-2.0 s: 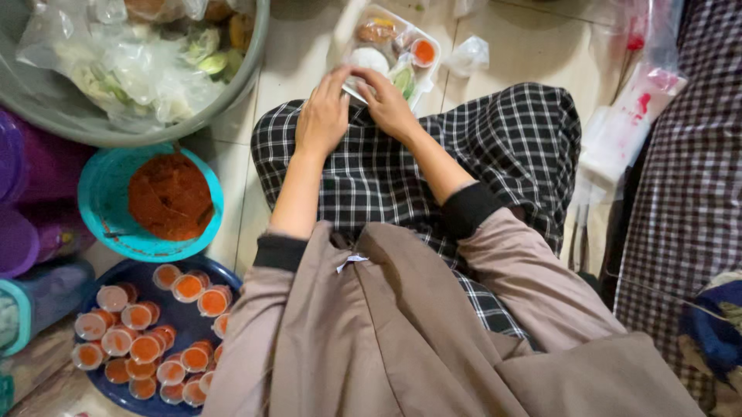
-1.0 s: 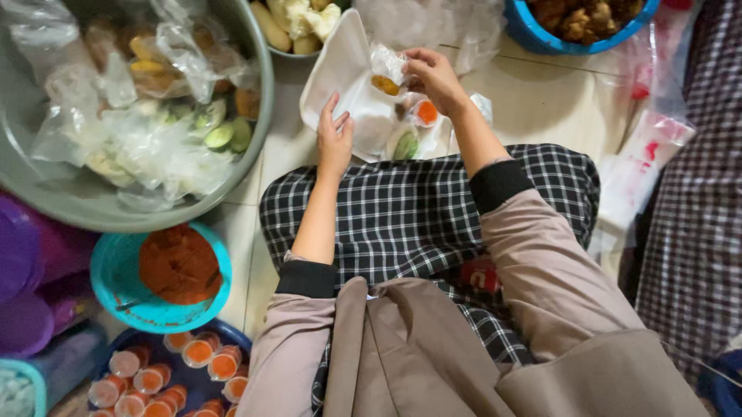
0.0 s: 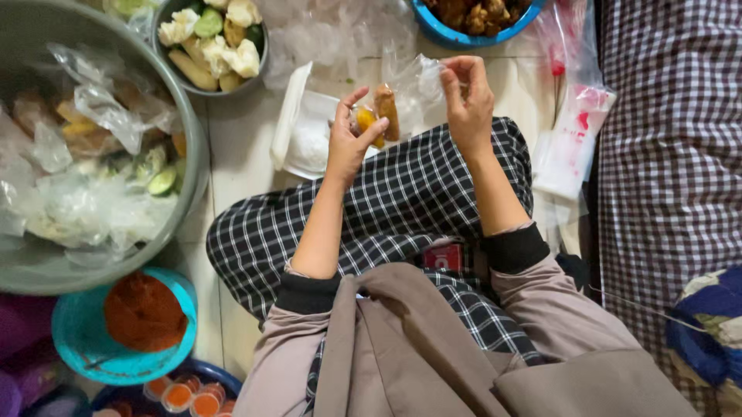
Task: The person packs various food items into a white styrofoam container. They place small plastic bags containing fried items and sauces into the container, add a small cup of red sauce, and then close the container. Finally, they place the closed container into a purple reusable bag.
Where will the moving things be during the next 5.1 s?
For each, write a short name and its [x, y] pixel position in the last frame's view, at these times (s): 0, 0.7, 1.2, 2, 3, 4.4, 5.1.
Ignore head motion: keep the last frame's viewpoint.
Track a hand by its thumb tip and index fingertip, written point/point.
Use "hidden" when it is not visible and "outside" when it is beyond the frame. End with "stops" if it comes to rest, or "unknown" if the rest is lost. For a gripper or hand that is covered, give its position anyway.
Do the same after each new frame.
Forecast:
clear bag of yellow tofu and tempeh: [383, 114] [398, 139] [411, 148] [398, 117] [436, 61] [444, 95] [444, 95]
clear bag of brown fried meat: [335, 127] [335, 127] [335, 127] [335, 127] [335, 127] [389, 125] [367, 121]
left hand: [384, 125]/[366, 93] [373, 145]/[371, 136] [380, 154]/[380, 148] [363, 151]/[340, 131] [306, 165]/[285, 144] [394, 132]/[387, 108] [378, 130]/[361, 111]
right hand: [439, 75]/[449, 66] [462, 116]/[472, 118] [463, 125]/[470, 126] [425, 80]/[424, 83] [478, 33]/[478, 30] [407, 124]/[412, 107] [480, 105]/[481, 97]

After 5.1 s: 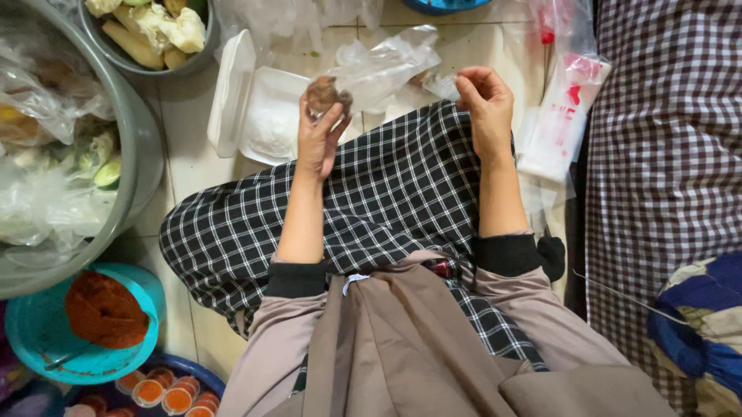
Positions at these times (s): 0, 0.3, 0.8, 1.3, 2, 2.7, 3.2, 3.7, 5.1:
clear bag of brown fried meat: [339, 89] [361, 104] [354, 96] [382, 106] [425, 109] [418, 78] [424, 88] stops
blue bowl of fried chicken: [446, 5] [446, 5] [446, 5] [446, 5] outside outside stops
left hand: [341, 107]/[321, 83] [353, 116]/[343, 90] [339, 104]/[325, 74] [335, 106]/[342, 99] [435, 125]/[429, 114] [424, 85]/[416, 72] [427, 92]/[423, 79] stops
right hand: [456, 80]/[459, 70] [434, 87]/[441, 57] [461, 82]/[483, 46] [469, 104]/[464, 115] outside [530, 12]/[548, 2] outside outside outside

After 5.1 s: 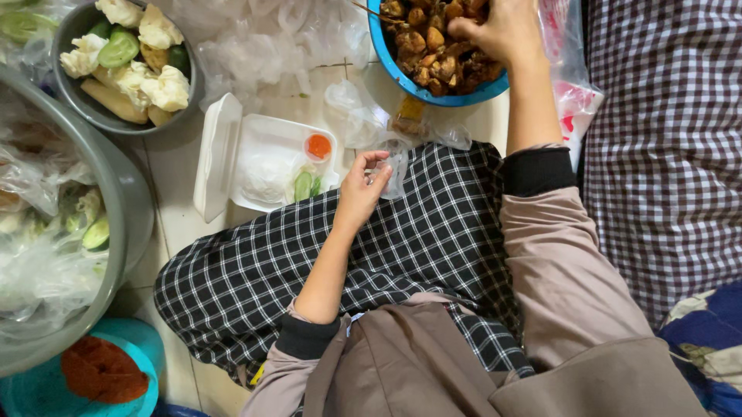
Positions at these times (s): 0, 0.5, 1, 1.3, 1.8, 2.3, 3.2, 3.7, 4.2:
clear bag of brown fried meat: [391, 168] [390, 169] [394, 172] [388, 168] [368, 181] [361, 205] [393, 209] [392, 205] [360, 189]
piece of fried chicken: hidden hidden hidden [508, 17] [414, 145] [376, 197] [392, 209] [384, 203] hidden
left hand: [389, 169]/[386, 155] [389, 169]/[385, 156] [387, 178]/[380, 155] [374, 169]/[367, 158] [357, 168]/[352, 167] [357, 185]/[353, 186] [385, 199]/[380, 195] [383, 197]/[379, 194] [341, 164]/[341, 154]

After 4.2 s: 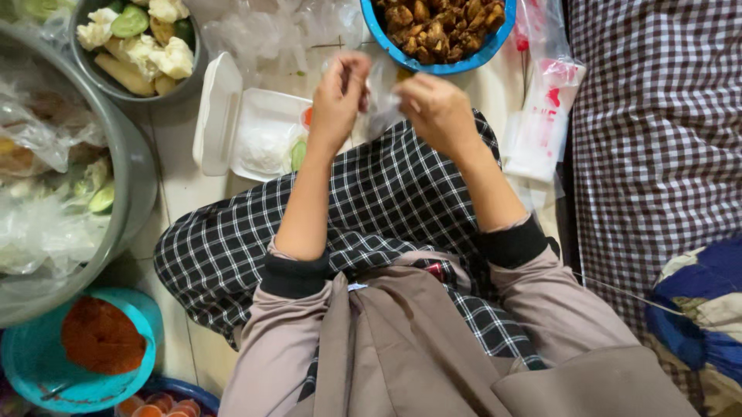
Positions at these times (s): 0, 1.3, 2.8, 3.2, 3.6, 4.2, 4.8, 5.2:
clear bag of brown fried meat: [381, 98] [407, 99] [412, 114] [414, 118] [386, 129] [395, 130] [392, 136] [398, 121]
piece of fried chicken: hidden [395, 126] hidden hidden [376, 150] [388, 158] [383, 162] [381, 164]
left hand: [367, 70]/[366, 66] [384, 116]/[390, 113] [405, 112]/[397, 112] [399, 108]/[393, 111] [370, 114]/[370, 101] [377, 135]/[366, 115] [385, 123]/[380, 116] [380, 112]/[377, 120]
right hand: [404, 103]/[402, 94] [407, 91]/[431, 53] [418, 121]/[422, 108] [386, 151]/[408, 121] [395, 104]/[406, 94] [389, 119]/[408, 83] [402, 125]/[406, 122] [386, 142]/[401, 112]

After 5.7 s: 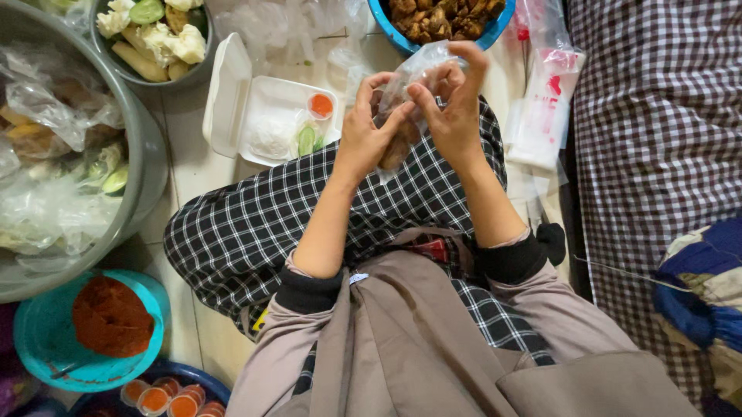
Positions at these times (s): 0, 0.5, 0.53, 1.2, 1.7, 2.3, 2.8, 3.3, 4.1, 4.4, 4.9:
clear bag of yellow tofu and tempeh: [408, 62] [408, 62] [408, 62] [408, 62] [408, 62] [408, 62] [408, 62] [408, 62] [408, 62] [408, 62] [422, 76]
clear bag of brown fried meat: [406, 114] [385, 124] [385, 123] [351, 84] [294, 78] [299, 81] [308, 89] [300, 66] [296, 68] [302, 73] [295, 94]
left hand: [409, 106]/[392, 77] [363, 100]/[340, 87] [360, 100]/[342, 88] [361, 144]/[353, 131] [365, 162]/[361, 147] [301, 103]/[288, 83] [301, 97]/[299, 84] [299, 72]/[287, 64] [288, 93]/[281, 78] [293, 83]/[292, 75] [333, 125]/[331, 116]
right hand: [414, 86]/[442, 55] [388, 139]/[378, 111] [383, 147]/[376, 114] [354, 100]/[361, 75] [309, 89]/[294, 70] [311, 61]/[310, 58] [302, 89]/[311, 75] [301, 36]/[294, 37] [314, 77]/[309, 59] [317, 71]/[314, 63] [412, 77]/[412, 69]

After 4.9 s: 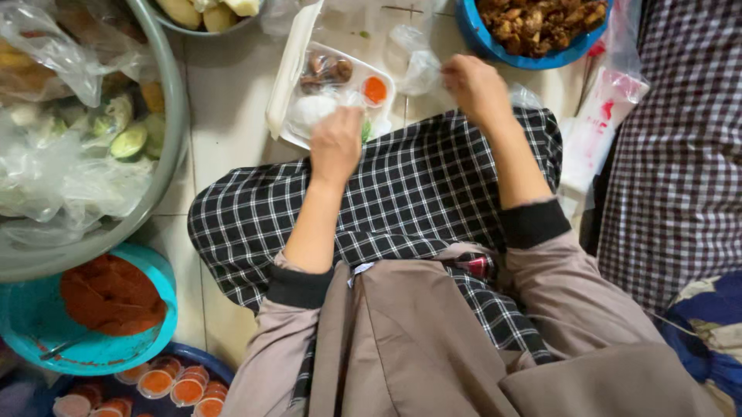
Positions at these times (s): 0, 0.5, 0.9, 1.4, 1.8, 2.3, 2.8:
clear bag of yellow tofu and tempeh: [470, 80] [473, 98] [448, 138] [467, 132] [471, 134] [426, 146] [395, 124]
left hand: [357, 124]/[356, 114] [401, 177]/[407, 166] [435, 167]/[430, 130] [441, 163]/[431, 125] [433, 153]/[429, 149] [383, 132]/[412, 128] [375, 133]/[379, 119]
right hand: [447, 78]/[448, 69] [491, 84]/[500, 80] [480, 115]/[477, 107] [539, 116]/[559, 94] [495, 130]/[514, 104] [497, 195]/[516, 171] [513, 151]/[503, 157]

